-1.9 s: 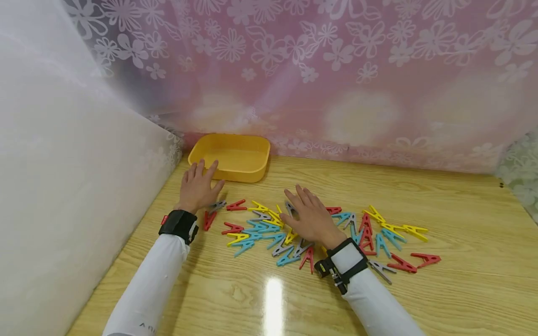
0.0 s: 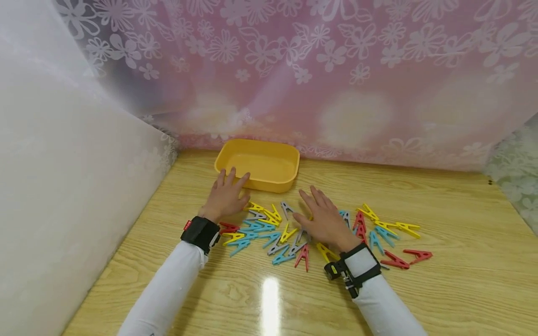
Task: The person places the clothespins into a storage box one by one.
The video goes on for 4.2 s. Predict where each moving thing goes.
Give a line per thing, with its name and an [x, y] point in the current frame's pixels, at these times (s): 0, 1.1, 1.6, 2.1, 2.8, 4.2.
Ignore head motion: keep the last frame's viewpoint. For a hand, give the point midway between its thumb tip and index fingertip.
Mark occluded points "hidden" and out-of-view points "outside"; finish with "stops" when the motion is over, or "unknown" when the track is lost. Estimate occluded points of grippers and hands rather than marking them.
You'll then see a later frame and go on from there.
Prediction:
yellow plastic storage box: [257, 164] hidden hidden [314, 172] [315, 172] [316, 175]
right hand: [301, 202] [336, 196] [345, 195] [351, 194] [359, 188] [358, 185]

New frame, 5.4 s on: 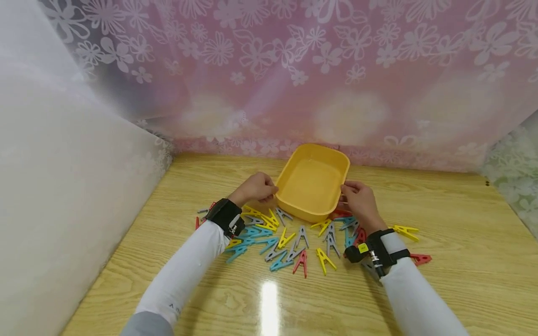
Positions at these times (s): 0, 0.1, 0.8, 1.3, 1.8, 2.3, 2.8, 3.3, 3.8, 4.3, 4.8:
left hand: [279, 193] [282, 196] [293, 200] [285, 193] [285, 195] [293, 174] stops
right hand: [346, 183] [348, 182] [355, 179] [362, 187] [366, 195] [371, 198] [376, 202] [392, 203] [415, 211] [419, 232] [416, 232]

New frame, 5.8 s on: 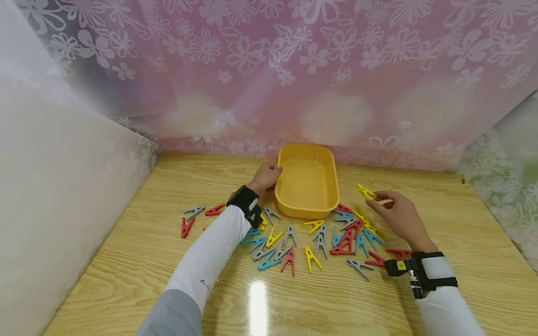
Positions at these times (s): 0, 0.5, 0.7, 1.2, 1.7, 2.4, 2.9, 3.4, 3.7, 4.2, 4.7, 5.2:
yellow clothespin: [366, 192] [330, 180] [320, 182] [308, 181] [308, 197] stops
red clothespin: [401, 254] [401, 254] [401, 254] [401, 254] [401, 254] [401, 254] [401, 254] [401, 254] [401, 254] [400, 252] [397, 238] [383, 211]
right hand: [373, 198] [338, 186] [328, 186] [317, 186] [317, 186] [347, 184] [383, 206] [398, 233] [397, 247] [392, 254] [388, 238] [375, 212]

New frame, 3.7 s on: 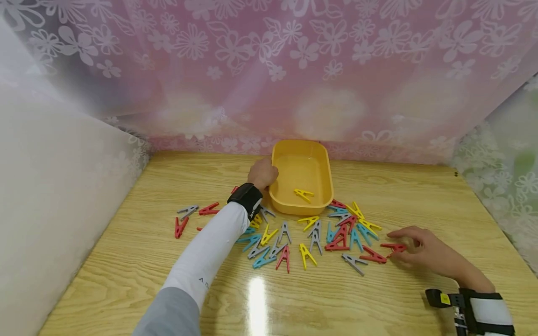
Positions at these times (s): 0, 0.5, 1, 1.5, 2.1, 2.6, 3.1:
red clothespin: [394, 248] [393, 248] [391, 235] [376, 208] [345, 179] [320, 174] [307, 179]
right hand: [392, 244] [387, 251] [382, 235] [370, 209] [341, 180] [316, 177] [307, 182]

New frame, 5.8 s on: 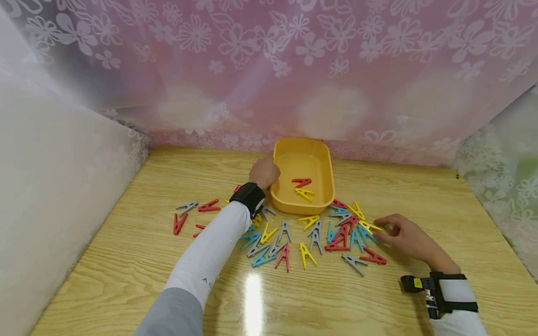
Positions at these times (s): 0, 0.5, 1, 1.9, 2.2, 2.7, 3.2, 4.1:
yellow clothespin: [370, 227] [370, 225] [373, 213] [301, 185] [292, 196] stops
right hand: [376, 229] [377, 230] [379, 217] [308, 189] [302, 193] [329, 182] [361, 201] [355, 205]

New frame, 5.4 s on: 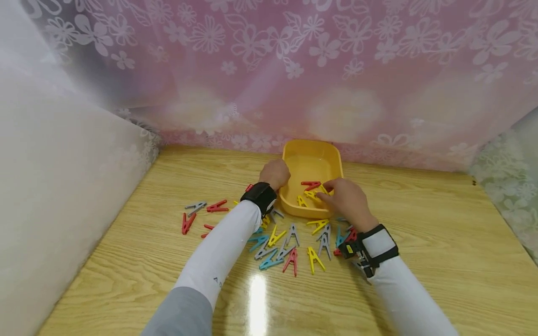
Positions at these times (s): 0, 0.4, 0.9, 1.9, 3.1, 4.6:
yellow clothespin: [322, 190] [321, 196] [320, 205] stops
blue clothespin: [377, 239] [377, 239] [377, 239] [377, 239] [377, 237] [339, 180]
right hand: [324, 193] [323, 201] [342, 182] [383, 233] [385, 247] [344, 189]

